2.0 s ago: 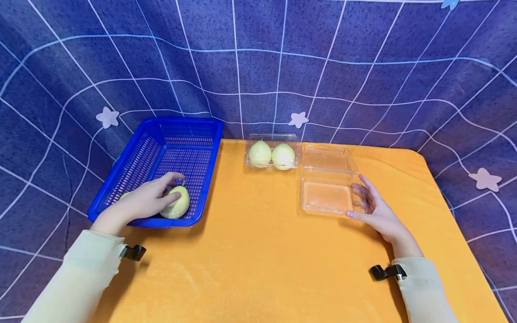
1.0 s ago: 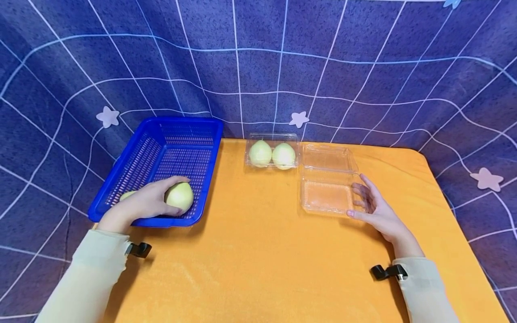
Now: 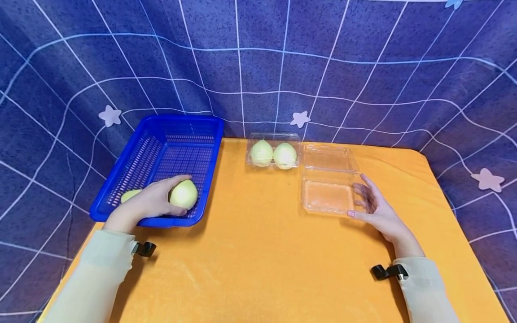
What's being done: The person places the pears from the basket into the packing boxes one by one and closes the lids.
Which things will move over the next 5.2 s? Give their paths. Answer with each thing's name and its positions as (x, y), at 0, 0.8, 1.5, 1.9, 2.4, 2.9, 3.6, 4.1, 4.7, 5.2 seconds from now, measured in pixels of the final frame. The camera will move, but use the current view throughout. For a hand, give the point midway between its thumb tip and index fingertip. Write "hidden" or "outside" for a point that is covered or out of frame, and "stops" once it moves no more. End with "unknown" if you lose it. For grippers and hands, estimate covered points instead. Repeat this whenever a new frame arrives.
pale yellow-green pear: (183, 196) (184, 195) (184, 195) (182, 191) (179, 177) (184, 167) (203, 159) (220, 158) (240, 159) (261, 165)
left hand: (184, 194) (184, 194) (184, 193) (181, 190) (180, 175) (184, 164) (202, 156) (218, 155) (239, 157) (259, 162)

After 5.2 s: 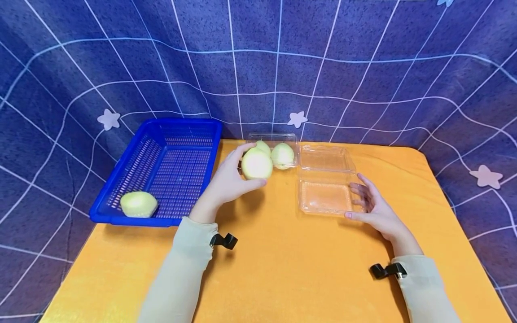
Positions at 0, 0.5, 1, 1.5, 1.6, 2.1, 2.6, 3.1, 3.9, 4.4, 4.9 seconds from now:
pale yellow-green pear: (257, 165) (269, 167) (286, 172) (298, 173) (300, 173) (309, 175) (318, 178) (328, 180) (336, 188) (335, 190) (341, 192)
left hand: (256, 162) (268, 166) (285, 170) (296, 171) (298, 171) (307, 173) (316, 176) (325, 178) (334, 187) (333, 188) (339, 190)

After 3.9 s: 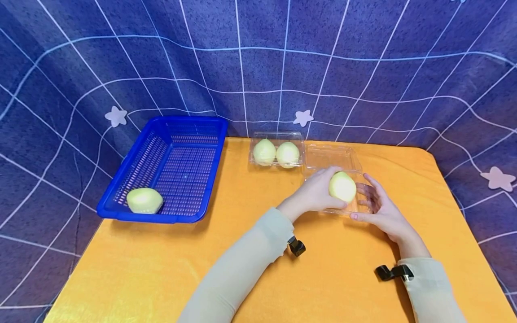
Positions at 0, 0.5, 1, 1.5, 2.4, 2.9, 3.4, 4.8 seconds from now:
pale yellow-green pear: (342, 188) (341, 190) (347, 192) (347, 194) stops

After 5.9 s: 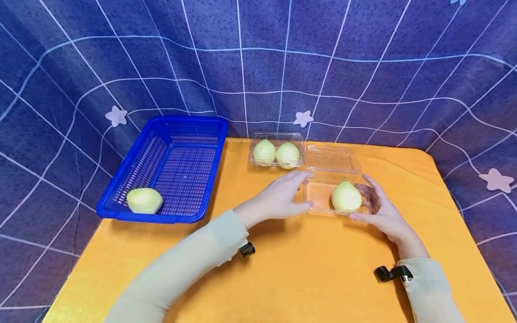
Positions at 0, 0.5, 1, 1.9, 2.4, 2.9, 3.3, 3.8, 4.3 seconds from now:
left hand: (308, 189) (291, 182) (264, 172) (199, 163) (172, 163) (150, 170) (147, 175) (141, 178) (140, 181)

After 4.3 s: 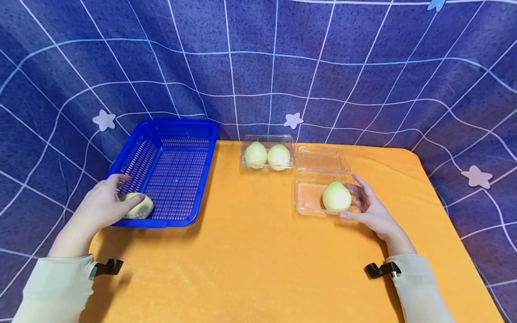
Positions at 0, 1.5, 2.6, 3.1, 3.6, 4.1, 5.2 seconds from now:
pale yellow-green pear: (137, 205) (152, 201) (158, 195) (162, 191) (169, 186) (170, 189) (174, 190)
left hand: (129, 185) (153, 189) (162, 186) (167, 183) (170, 184) (175, 186) (178, 187)

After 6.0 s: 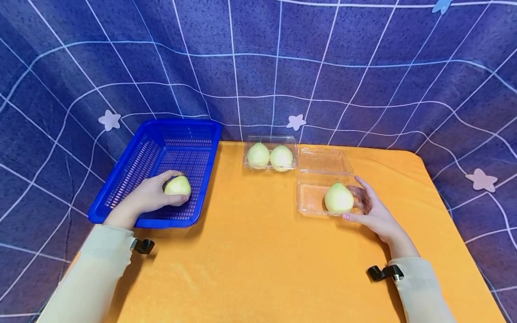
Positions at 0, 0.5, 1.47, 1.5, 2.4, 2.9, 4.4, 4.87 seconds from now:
pale yellow-green pear: (177, 189) (175, 186) (178, 172) (179, 171) (217, 153) (241, 156) (296, 169) (302, 173)
left hand: (181, 186) (178, 181) (180, 165) (181, 164) (217, 145) (244, 150) (295, 162) (303, 166)

